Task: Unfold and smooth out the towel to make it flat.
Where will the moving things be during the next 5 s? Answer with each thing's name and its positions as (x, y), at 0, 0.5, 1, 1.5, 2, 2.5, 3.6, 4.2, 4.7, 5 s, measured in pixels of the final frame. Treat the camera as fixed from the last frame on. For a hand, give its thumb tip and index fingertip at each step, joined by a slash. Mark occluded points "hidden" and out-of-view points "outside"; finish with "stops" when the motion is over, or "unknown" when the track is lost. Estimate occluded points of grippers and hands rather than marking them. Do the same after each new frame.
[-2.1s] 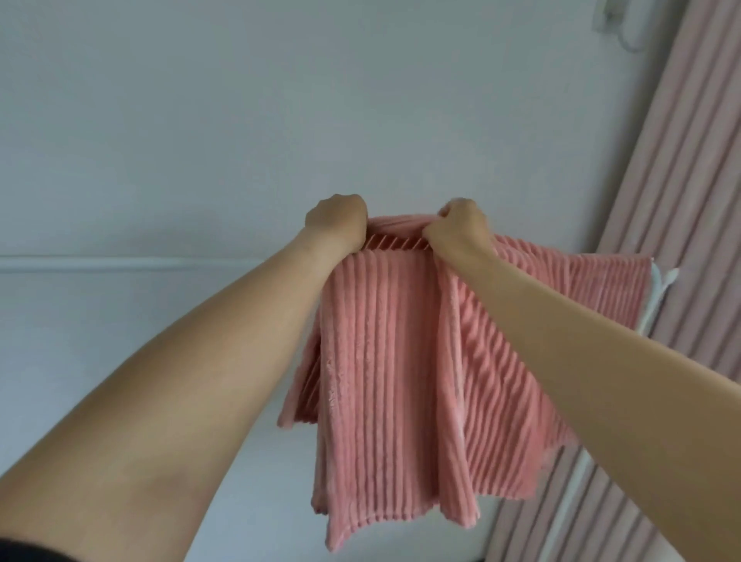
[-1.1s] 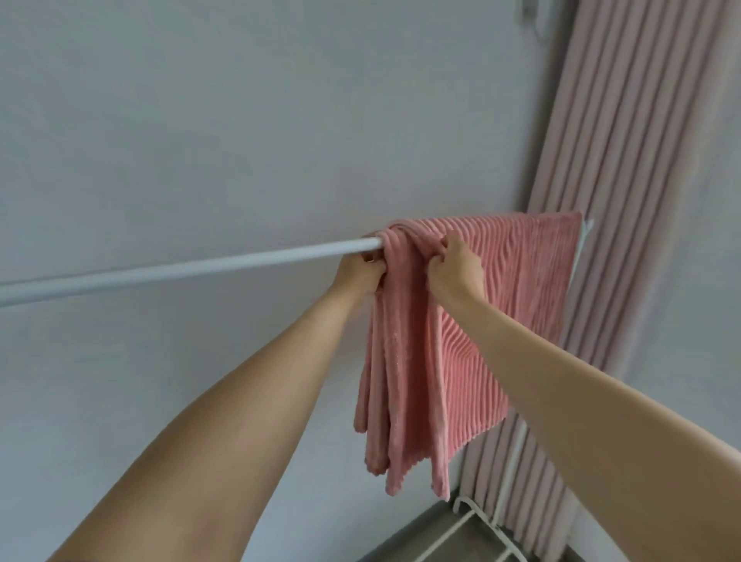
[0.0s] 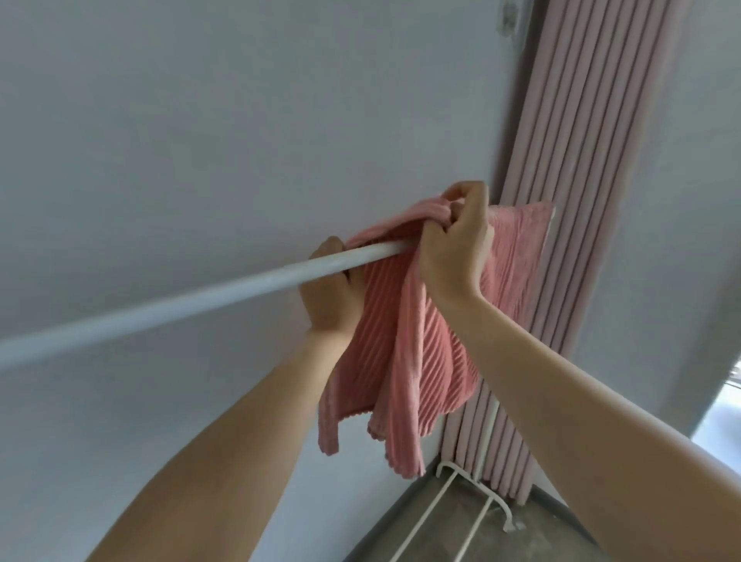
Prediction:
pink ribbed towel: (428, 336) (441, 305) (453, 299) (459, 280) (399, 364) (415, 344) (305, 478) (356, 411) (356, 405) (372, 401)
left hand: (349, 249)/(348, 264) (345, 336)/(344, 359) (342, 295)/(341, 230) (345, 268)/(356, 243) (203, 252)/(184, 276) outside unknown
right hand: (446, 222)/(448, 200) (363, 274)/(394, 265) (381, 266)/(393, 277) (358, 206)/(327, 204) (306, 272)/(311, 263) outside unknown

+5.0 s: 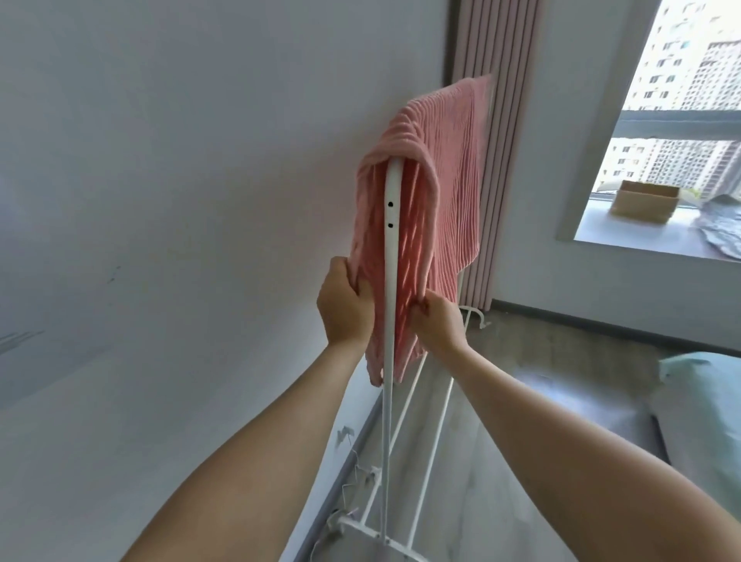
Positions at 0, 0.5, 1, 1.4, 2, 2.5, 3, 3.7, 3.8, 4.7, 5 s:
pink ribbed towel: (440, 203) (436, 204) (437, 207) (434, 217) (400, 210) (392, 193) (392, 193) (392, 193) (376, 172) (393, 199) (390, 195)
left hand: (355, 272)/(359, 282) (370, 324)/(371, 343) (374, 377)/(374, 394) (370, 364)/(364, 386) (388, 361)/(379, 369) (555, 307)/(546, 324) (556, 196)/(561, 206) (509, 108)/(503, 109) (498, 98)/(489, 89) (474, 79)/(475, 92) (466, 77)/(456, 96)
right hand: (421, 308)/(415, 318) (413, 357)/(412, 362) (408, 376)/(402, 373) (379, 400)/(376, 418) (447, 399)/(454, 378) (621, 316)/(616, 301) (598, 200)/(594, 191) (514, 118)/(510, 124) (505, 104)/(503, 112) (462, 65)/(453, 72) (461, 66)/(452, 67)

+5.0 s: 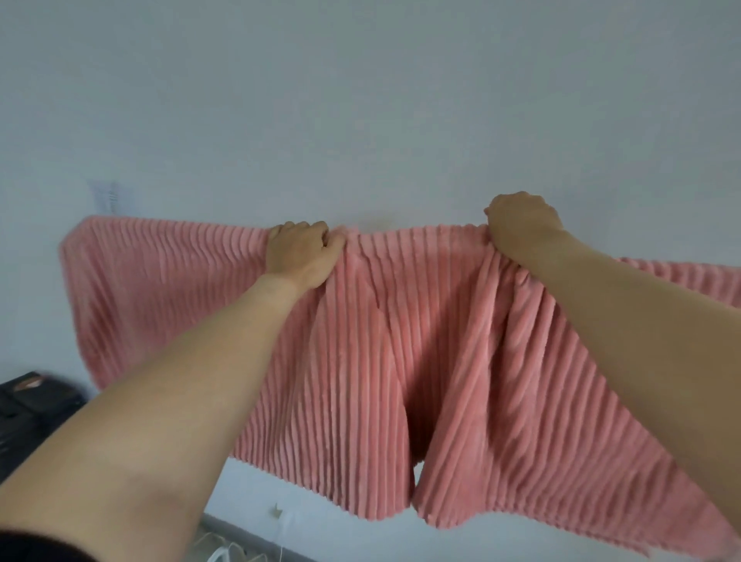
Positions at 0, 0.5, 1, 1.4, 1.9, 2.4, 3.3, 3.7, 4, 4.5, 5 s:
pink ribbed towel: (399, 353) (392, 365) (426, 368) (407, 341) (440, 355) (457, 370) (519, 364) (533, 348) (576, 351) (600, 353) (608, 369)
left hand: (336, 228)/(321, 249) (341, 228)/(340, 254) (364, 240)/(359, 225) (649, 277)/(649, 281) outside outside outside outside outside outside outside
right hand: (509, 221)/(507, 220) (406, 236)/(429, 248) (549, 201)/(559, 230) outside outside outside outside outside outside outside outside

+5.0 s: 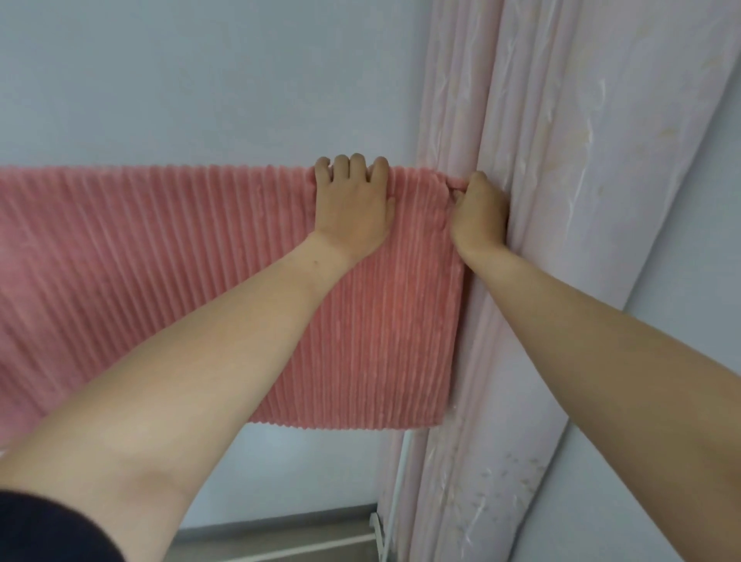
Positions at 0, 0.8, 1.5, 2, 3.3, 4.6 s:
pink ribbed towel: (185, 278) (208, 284) (251, 291) (264, 318) outside outside
left hand: (383, 198)/(366, 178) (387, 195)/(386, 166) (351, 426)/(347, 428) (319, 398)/(312, 397) outside outside
right hand: (471, 191)/(467, 192) (484, 189)/(474, 184) (355, 419)/(355, 421) (358, 400)/(364, 402) outside outside

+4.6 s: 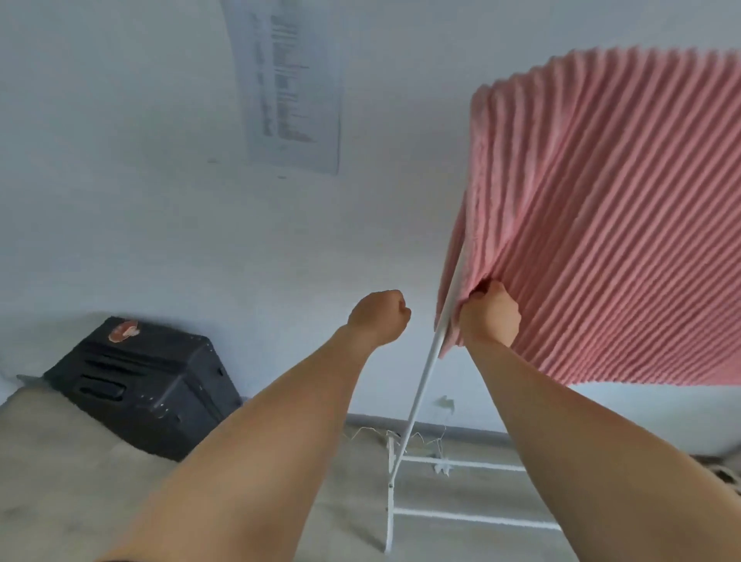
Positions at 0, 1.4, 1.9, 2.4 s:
pink ribbed towel: (614, 220) (517, 160) (545, 207) (533, 207)
left hand: (402, 305)/(399, 310) (440, 180)/(434, 190) (436, 291)/(444, 297) (415, 294)/(399, 301)
right hand: (486, 296)/(483, 292) (406, 160)/(426, 172) (438, 307)/(435, 308) (405, 318)/(399, 331)

